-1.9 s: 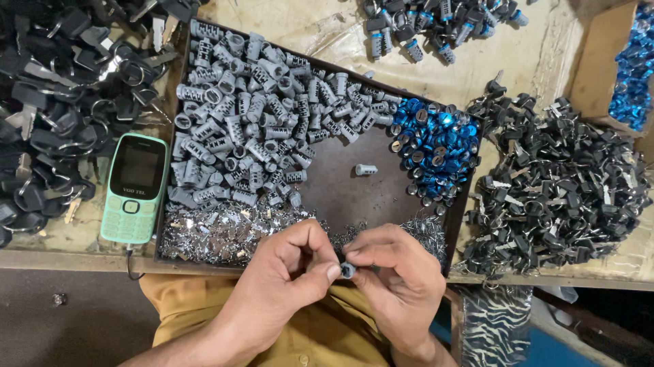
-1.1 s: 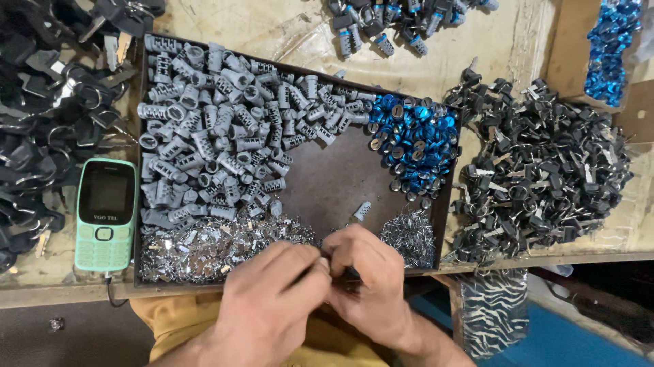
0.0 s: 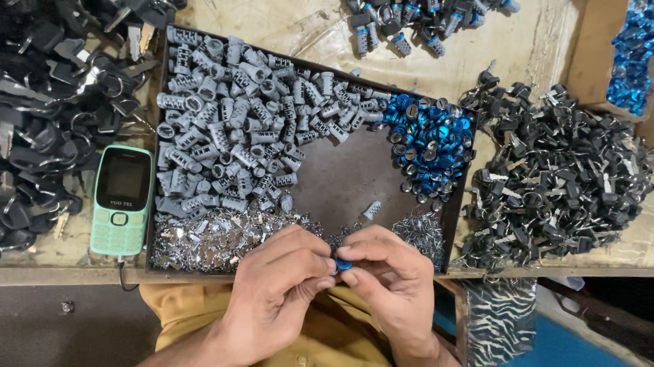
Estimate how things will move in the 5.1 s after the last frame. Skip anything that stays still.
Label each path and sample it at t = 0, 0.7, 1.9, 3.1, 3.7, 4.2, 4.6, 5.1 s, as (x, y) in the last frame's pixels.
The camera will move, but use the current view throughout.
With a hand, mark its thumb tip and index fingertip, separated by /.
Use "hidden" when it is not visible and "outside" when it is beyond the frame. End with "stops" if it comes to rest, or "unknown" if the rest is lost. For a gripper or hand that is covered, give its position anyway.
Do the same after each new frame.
grey lock cylinder: (338, 264) hidden (317, 254) (323, 264) (323, 258) (322, 260) (322, 259) (323, 250)
bunch of black-headed keys: hidden hidden hidden hidden hidden hidden (546, 207) (529, 261)
blue lock cap: (343, 264) hidden (322, 253) (327, 264) (326, 258) (326, 260) (325, 259) (327, 250)
left hand: (334, 276)/(325, 269) (325, 281)/(332, 268) (310, 254)/(324, 244) (322, 265)/(324, 250) (320, 260)/(324, 245) (320, 261)/(324, 247) (320, 262)/(324, 247) (318, 250)/(327, 239)
right hand: (347, 276)/(345, 256) (331, 286)/(354, 265) (629, 207)/(651, 205) (473, 224)/(492, 201) (592, 202)/(591, 207) (472, 222)/(477, 198) (567, 209)/(579, 207) (552, 263)/(543, 249)

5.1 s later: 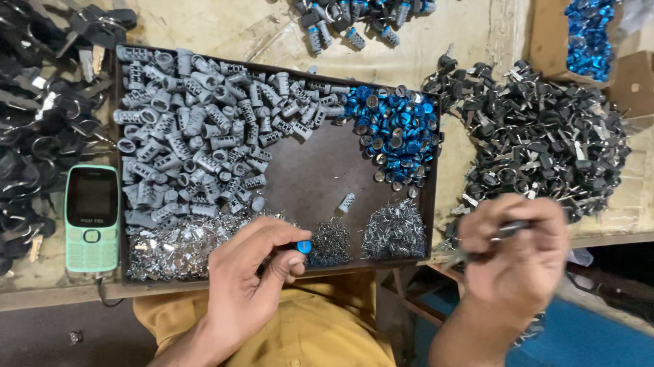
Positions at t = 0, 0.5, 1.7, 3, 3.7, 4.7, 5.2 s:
grey lock cylinder: (300, 247) (301, 255) (316, 279) (294, 177) stops
bunch of black-headed keys: (501, 234) (352, 259) (343, 272) (317, 142) stops
blue lock cap: (305, 247) (305, 255) (319, 279) (295, 167) stops
left hand: (295, 247)/(303, 236) (288, 257)/(304, 236) (303, 273)/(321, 277) (256, 269)/(252, 261) (302, 288)/(303, 287) (309, 259)/(307, 264) (308, 260)/(307, 266)
right hand: (520, 233)/(511, 220) (339, 258)/(350, 251) (297, 312)/(330, 268) (301, 218)/(288, 209) (309, 290)/(310, 282) (323, 259)/(323, 252) (324, 261)/(327, 251)

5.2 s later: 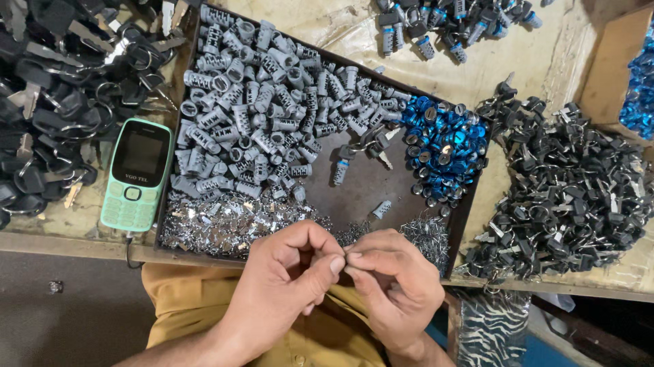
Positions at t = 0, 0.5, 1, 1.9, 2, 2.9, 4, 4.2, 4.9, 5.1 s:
grey lock cylinder: (381, 209) (381, 209) (381, 209) (381, 209) (381, 209) (381, 209) (364, 278) (358, 282) (357, 271) (357, 270)
left hand: (338, 261)/(335, 266) (340, 259)/(336, 264) (322, 263)/(320, 261) (354, 265)/(353, 272) (356, 267)/(356, 273) (348, 263)/(345, 268) (354, 280)/(337, 278) (354, 282)/(332, 278) (347, 269)/(343, 273) (342, 293)/(354, 279)
right hand: (354, 265)/(360, 256) (362, 255)/(366, 240) (434, 267)/(438, 259) (362, 273)/(378, 269) (363, 274)/(379, 272) (368, 262)/(382, 249) (367, 273)/(369, 258) (366, 279)/(366, 265) (364, 276)/(365, 256) (344, 276)/(364, 264)

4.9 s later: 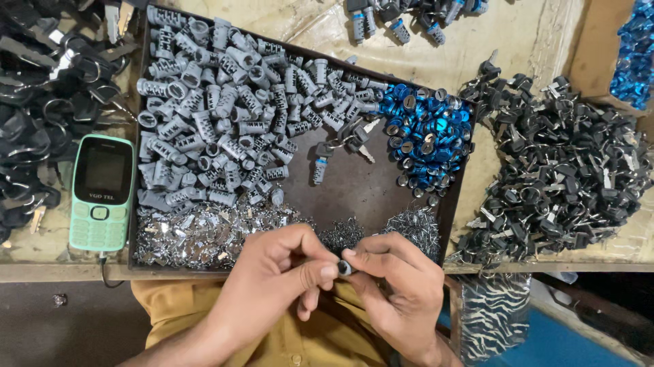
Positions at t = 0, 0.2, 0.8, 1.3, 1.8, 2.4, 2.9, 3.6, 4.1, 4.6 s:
grey lock cylinder: (343, 268) (344, 267) (344, 266) (344, 264) (326, 268) (296, 244) (298, 238) (308, 262) (287, 253) (324, 284)
bunch of black-headed keys: (347, 139) (347, 139) (347, 139) (347, 139) (347, 139) (347, 139) (334, 251) (340, 262) (320, 258) (354, 278)
blue lock cap: hidden hidden (427, 177) (349, 261) (329, 268) (303, 245) (309, 240) (319, 262) (298, 254) (328, 285)
left hand: (334, 267)/(330, 272) (329, 293)/(339, 278) (308, 272)/(311, 261) (340, 281)/(335, 271) (324, 278)/(319, 236) (298, 250)/(300, 239) (304, 248)/(309, 232) (310, 272)/(312, 247) (300, 257)/(301, 245) (314, 277)/(331, 279)
right hand: (352, 272)/(351, 253) (332, 274)/(350, 261) (424, 172)/(432, 167) (349, 275)/(353, 244) (334, 312)/(337, 263) (378, 170)/(385, 140) (353, 252)/(356, 229) (344, 257)/(324, 220) (346, 272)/(326, 241) (303, 317)/(336, 269)

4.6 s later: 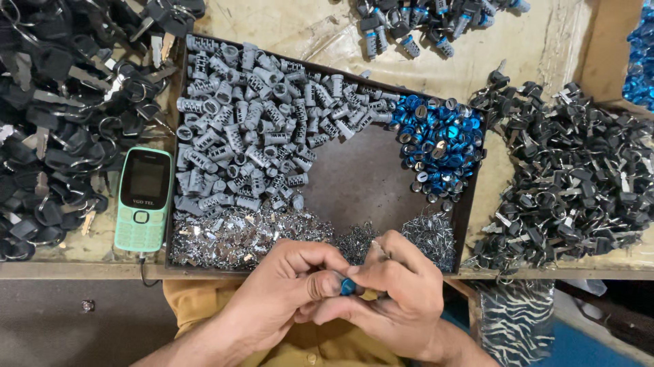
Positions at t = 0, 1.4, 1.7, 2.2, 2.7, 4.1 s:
grey lock cylinder: (342, 285) (324, 273) (335, 163) (330, 151) stops
bunch of black-headed keys: (372, 279) (353, 283) (369, 172) (361, 153) stops
blue lock cap: (346, 286) (336, 274) (346, 163) (341, 152) stops
left hand: (333, 279)/(348, 281) (335, 279)/(334, 260) (290, 245)/(283, 223) (276, 256)/(271, 245) (331, 291)/(330, 291) (351, 270)/(346, 275)
right hand: (323, 316)/(354, 270) (328, 328)/(330, 229) (350, 179)/(347, 148) (328, 220)/(325, 210) (336, 298)/(350, 292) (368, 273)/(369, 269)

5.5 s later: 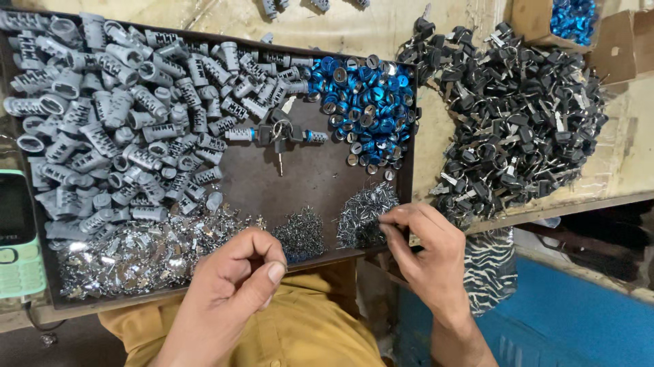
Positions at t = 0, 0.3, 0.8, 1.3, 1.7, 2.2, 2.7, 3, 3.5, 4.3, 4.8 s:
grey lock cylinder: hidden hidden hidden hidden hidden hidden hidden hidden (280, 90) (299, 241) (285, 262)
left hand: (279, 270)/(276, 272) (297, 280)/(288, 281) (313, 247)/(317, 256) (326, 250)/(326, 259) (342, 252)/(340, 258) (369, 254)/(365, 260) (352, 235)/(347, 245) (303, 237)/(299, 246) (266, 244)/(263, 249) (274, 254)/(269, 261) (266, 260)/(262, 267)
right hand: (386, 226)/(387, 216) (396, 220)/(394, 211) (330, 258)/(335, 249) (344, 257)/(349, 251) (348, 260)/(355, 254) (371, 258)/(386, 249) (383, 234)/(390, 220) (352, 191)/(361, 175) (281, 86)/(282, 75) (293, 256)/(299, 229) (291, 259)/(277, 242)

